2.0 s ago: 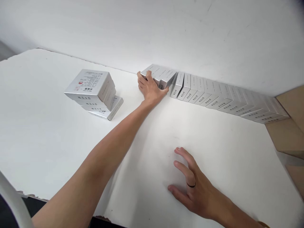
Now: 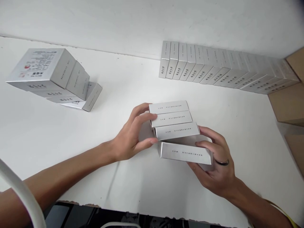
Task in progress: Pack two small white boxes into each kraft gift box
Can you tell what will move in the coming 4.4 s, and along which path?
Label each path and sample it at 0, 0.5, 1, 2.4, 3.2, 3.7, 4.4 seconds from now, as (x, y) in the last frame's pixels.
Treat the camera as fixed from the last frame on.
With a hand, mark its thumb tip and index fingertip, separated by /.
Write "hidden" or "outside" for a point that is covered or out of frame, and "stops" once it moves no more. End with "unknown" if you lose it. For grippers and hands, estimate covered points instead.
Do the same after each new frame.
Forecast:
bunch of four small white boxes: (177, 130) (180, 120) (175, 119) (175, 117) (173, 135) (176, 161) (185, 175)
left hand: (155, 139)/(159, 118) (157, 134)/(156, 116) (156, 134)/(161, 124) (170, 138)/(162, 119) (161, 176)/(164, 122) (156, 183)/(171, 143) (162, 193)/(178, 143)
right hand: (189, 154)/(195, 145) (198, 150)/(207, 155) (176, 158)/(189, 135) (183, 141)/(210, 137) (179, 156)/(205, 147) (175, 185)/(207, 135) (181, 194)/(199, 169)

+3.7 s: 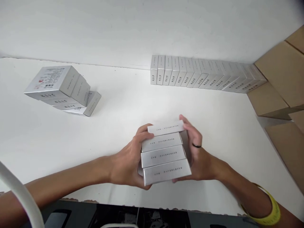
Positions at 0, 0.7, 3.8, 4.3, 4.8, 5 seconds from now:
bunch of four small white boxes: (165, 153) (168, 167) (109, 75) stops
left hand: (150, 177)/(158, 135) (155, 186)/(160, 131) unknown
right hand: (168, 177)/(186, 126) (172, 184)/(178, 152) unknown

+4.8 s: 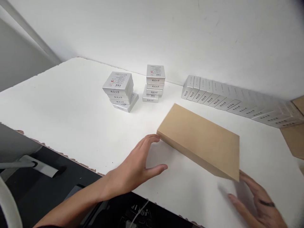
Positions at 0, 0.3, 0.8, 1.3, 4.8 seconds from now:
kraft gift box: (202, 141) (198, 137) (203, 158) (208, 162) hidden
left hand: (164, 164)/(161, 142) (158, 149)/(152, 134) (158, 153)/(155, 152) (157, 148)/(153, 150) (161, 129)/(154, 136)
right hand: (228, 191)/(234, 174) (213, 196)/(228, 168) (208, 192)/(220, 192) (211, 192)/(221, 201) unknown

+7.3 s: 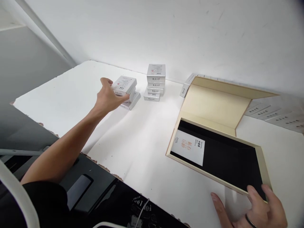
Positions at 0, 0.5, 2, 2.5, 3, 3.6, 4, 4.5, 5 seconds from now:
kraft gift box: (219, 157) (219, 157) (219, 155) (219, 156) (220, 155) (226, 157) (222, 153) (219, 151) (218, 153)
small white box: (123, 86) (153, 104) (197, 151) (192, 149) stops
small white box: (126, 99) (126, 99) (126, 99) (126, 99) (128, 94) (210, 151) (204, 146) (236, 168) (231, 168)
left hand: (130, 97)/(114, 87) (158, 121)/(155, 90) (196, 173)/(217, 146) (136, 101)/(119, 86) (133, 97)/(113, 86) (212, 160)/(237, 139) (190, 153)/(199, 138) (244, 193)/(233, 168) (155, 111)/(143, 93)
right hand: (208, 188)/(232, 188) (210, 190)/(246, 184) (211, 192)/(253, 187) (211, 190)/(254, 187) (212, 190)/(254, 187) (211, 191)/(255, 189) (212, 191)/(256, 188) (221, 197)/(277, 195) (217, 197)/(268, 196)

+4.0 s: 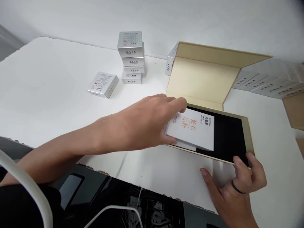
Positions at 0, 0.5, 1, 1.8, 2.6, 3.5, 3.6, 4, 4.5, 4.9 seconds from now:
kraft gift box: (209, 132) (206, 130) (205, 132) (209, 135) (208, 131) (201, 127) stops
small white box: (191, 128) (222, 143) (217, 144) (217, 144) hidden hidden hidden hidden hidden hidden
small white box: (103, 84) (103, 84) (103, 84) (104, 116) (225, 145) (227, 143) stops
left hand: (176, 138)/(184, 119) (229, 167)/(219, 145) (137, 97)/(115, 75) (109, 125)/(103, 93) (234, 171)/(233, 145) (206, 159)/(211, 127) (205, 159)/(211, 127) (206, 161)/(215, 127) (208, 163)/(212, 126) (209, 164)/(205, 128)
right hand: (200, 167)/(240, 160) (208, 172)/(259, 163) (204, 171)/(250, 165) (204, 171)/(226, 159) (204, 170)/(239, 163) (203, 169)/(246, 157) stops

